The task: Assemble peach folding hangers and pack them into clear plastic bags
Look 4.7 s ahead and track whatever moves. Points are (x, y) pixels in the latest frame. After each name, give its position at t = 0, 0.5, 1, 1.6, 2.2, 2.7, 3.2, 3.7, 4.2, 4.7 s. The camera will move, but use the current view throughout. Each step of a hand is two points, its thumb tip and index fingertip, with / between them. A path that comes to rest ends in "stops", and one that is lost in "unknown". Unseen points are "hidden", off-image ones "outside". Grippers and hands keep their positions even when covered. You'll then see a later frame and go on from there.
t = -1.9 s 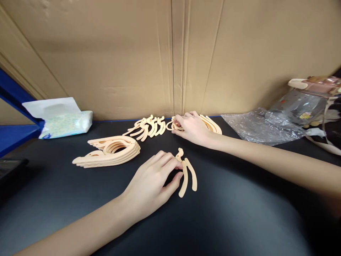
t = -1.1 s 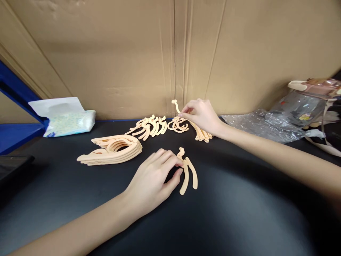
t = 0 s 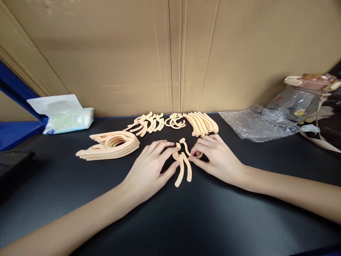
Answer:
peach hanger hook: (188, 153) (173, 158) (173, 158) (173, 158) (173, 158) (173, 158) (172, 158) (173, 161) (180, 166) (185, 183)
peach hanger arm: hidden hidden hidden hidden hidden hidden (213, 122) (214, 123) (224, 129) (215, 158)
peach hanger arm: hidden hidden hidden hidden hidden hidden (216, 119) (216, 122) (226, 127) (217, 154)
notched peach hanger end piece: (182, 166) (168, 159) (168, 159) (168, 159) (168, 159) (168, 159) (167, 159) (172, 158) (177, 157) (182, 155)
notched peach hanger end piece: (188, 164) (164, 166) hidden hidden hidden hidden hidden hidden hidden (175, 152)
left hand: (178, 161)/(180, 152) (182, 165)/(177, 146) (180, 163)/(177, 145) (179, 162)/(177, 146) (178, 162)/(177, 147) (179, 162)/(177, 147) (179, 161)/(178, 146) (182, 168)/(181, 145) (185, 174)/(188, 160) (182, 176)/(189, 173)
right hand: (190, 156)/(195, 158) (188, 171)/(183, 168) (190, 159)/(187, 159) (211, 118)/(212, 124) (214, 117)/(213, 123) (215, 120)/(214, 117) (217, 120)/(214, 121) (215, 120)/(214, 124) (232, 129)/(228, 134) (238, 175)/(226, 177)

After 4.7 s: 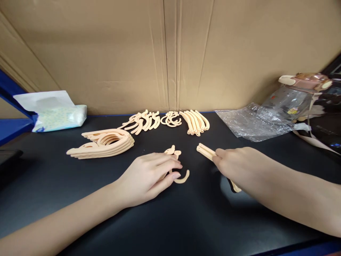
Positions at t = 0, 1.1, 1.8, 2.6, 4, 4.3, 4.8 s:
peach hanger hook: (179, 181) (177, 201) (177, 201) (177, 201) (189, 202) (184, 200) (181, 166)
peach hanger arm: (210, 156) (177, 151) (175, 150) (173, 150) stops
peach hanger arm: (212, 152) (177, 147) (176, 146) (173, 145) stops
notched peach hanger end piece: (176, 154) (172, 194) (172, 194) (172, 194) (170, 195) (165, 197) (167, 196)
notched peach hanger end piece: (170, 151) (173, 184) (173, 184) (173, 184) (169, 188) (164, 188) (168, 186)
left hand: (176, 174)/(183, 171) (165, 153)/(168, 150) (163, 151)/(165, 148) (163, 151)/(166, 148) (166, 170)/(178, 178) (160, 165)/(170, 178) (160, 171)/(179, 181)
right hand: (232, 172)/(220, 175) (190, 153)/(189, 151) (187, 149)/(186, 148) (187, 149)/(187, 152) (189, 191)/(202, 183) (192, 178)/(191, 181) (187, 167)/(188, 169)

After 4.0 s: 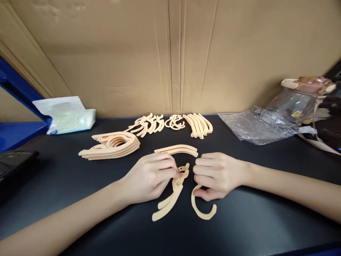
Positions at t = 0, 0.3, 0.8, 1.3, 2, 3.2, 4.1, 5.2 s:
peach hanger hook: (193, 203) (189, 201) (185, 167) (182, 139) (193, 122) (194, 126) (188, 132) (191, 139)
peach hanger arm: (178, 151) (178, 151) (178, 151) (178, 151) (183, 151) (179, 160) (179, 162) (181, 164)
notched peach hanger end piece: (174, 188) (169, 189) (173, 187) (189, 190) stops
left hand: (171, 171)/(182, 179) (166, 166)/(175, 179) (165, 172)/(184, 182) (176, 181)/(194, 183) (174, 160)/(182, 155) (179, 165)/(174, 167) (178, 165)/(175, 167) (179, 169)/(176, 172)
right hand: (193, 192)/(206, 185) (196, 179)/(196, 183) (192, 168)/(192, 171) (194, 150)/(191, 152) (191, 149)/(196, 150) (191, 155)/(192, 153) (191, 158)/(189, 155) (191, 165)/(191, 161)

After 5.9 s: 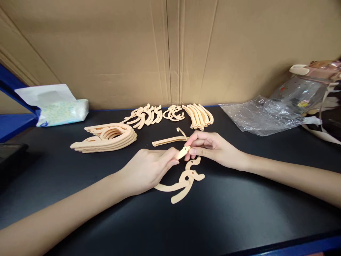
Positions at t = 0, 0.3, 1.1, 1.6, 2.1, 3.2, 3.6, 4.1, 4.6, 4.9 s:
peach hanger hook: (183, 133) (188, 132) (191, 130) (191, 128) (169, 125) (172, 129) (172, 128) (175, 132) (177, 134) (178, 136)
peach hanger arm: (180, 155) (179, 157) (179, 157) (174, 154) (154, 161) (147, 165) (146, 166) (147, 167) stops
peach hanger arm: (173, 139) (173, 139) (173, 139) (173, 139) (173, 139) (180, 159) (186, 154) (186, 152) (186, 156) (186, 156)
left hand: (176, 161)/(174, 164) (178, 162)/(174, 164) (178, 161)/(173, 163) (174, 158)/(179, 154) (169, 149)/(169, 144) (172, 151)/(173, 153) (172, 152)/(174, 151) (172, 154)/(181, 156) stops
right hand: (188, 152)/(188, 149) (188, 154)/(188, 153) (189, 155)/(179, 136) (190, 148)/(187, 134) (190, 144)/(189, 138) (190, 158)/(177, 163) (192, 154)/(186, 152) (187, 156)/(186, 155) (187, 161)/(186, 157) (187, 161)/(188, 157)

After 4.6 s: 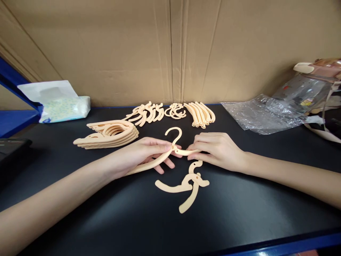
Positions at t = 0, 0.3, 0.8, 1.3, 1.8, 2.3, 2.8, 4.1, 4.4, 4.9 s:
peach hanger hook: (180, 132) (180, 133) (181, 135) (177, 130) (180, 133) (182, 133) (182, 131) (179, 127) (176, 127) (184, 119)
peach hanger arm: (151, 165) (150, 166) (149, 167) (149, 168) (150, 165) (151, 167) (153, 166) (155, 164) (158, 162) (170, 147)
peach hanger arm: (188, 153) (188, 153) (188, 155) (187, 155) (187, 154) (188, 155) (188, 154) (190, 152) (192, 148) (201, 139)
left hand: (177, 147)/(183, 152) (176, 149)/(185, 152) (177, 152)/(183, 146) (178, 152)/(181, 150) (176, 151)/(184, 148) (178, 153)/(186, 148) (179, 153)/(183, 151) (182, 151)/(179, 150) (182, 146)/(180, 146) (180, 150)/(180, 144)
right hand: (189, 158)/(188, 154) (189, 158)/(189, 154) (189, 160)/(192, 155) (188, 160)/(191, 156) (189, 158)/(188, 155) (190, 159)/(191, 155) (189, 159)/(192, 155) (189, 156)/(194, 156) (190, 149)/(194, 151) (194, 138)/(202, 141)

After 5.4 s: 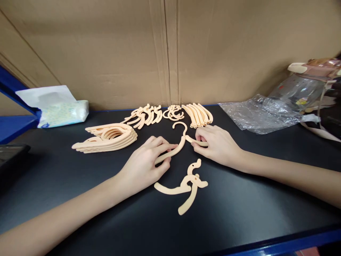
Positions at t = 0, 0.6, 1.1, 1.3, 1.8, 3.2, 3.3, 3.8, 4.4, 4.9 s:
peach hanger hook: (185, 126) (187, 127) (187, 128) (187, 127) (187, 127) (186, 129) (187, 129) (189, 120) stops
peach hanger arm: (172, 153) (180, 150) (179, 151) (179, 151) (177, 152) (169, 158) (170, 156) (171, 157) (175, 155) (175, 154)
peach hanger arm: (201, 144) (205, 140) (205, 140) (206, 140) (206, 140) (224, 138) (225, 137) (203, 145) (204, 140) (204, 140)
notched peach hanger end piece: (180, 190) (181, 190) (190, 177) (182, 175) (167, 164) (142, 162) (141, 161) (143, 166) (147, 152) (146, 160)
left hand: (170, 157)/(179, 149) (189, 198)/(191, 178) (181, 175)/(188, 174) (175, 166)/(184, 169) (187, 168)/(164, 163) (154, 161)/(144, 162) (154, 160)/(147, 160) (157, 164)/(148, 165) (148, 153)/(145, 162) (156, 164)/(142, 167)
right hand: (195, 143)/(202, 144) (190, 154)/(195, 158) (190, 154)/(196, 161) (190, 154)/(197, 160) (189, 153)/(196, 159) (185, 149)/(182, 148) (186, 149)/(183, 148) (186, 148)/(182, 142) (189, 148)/(189, 145) (190, 147)/(189, 145)

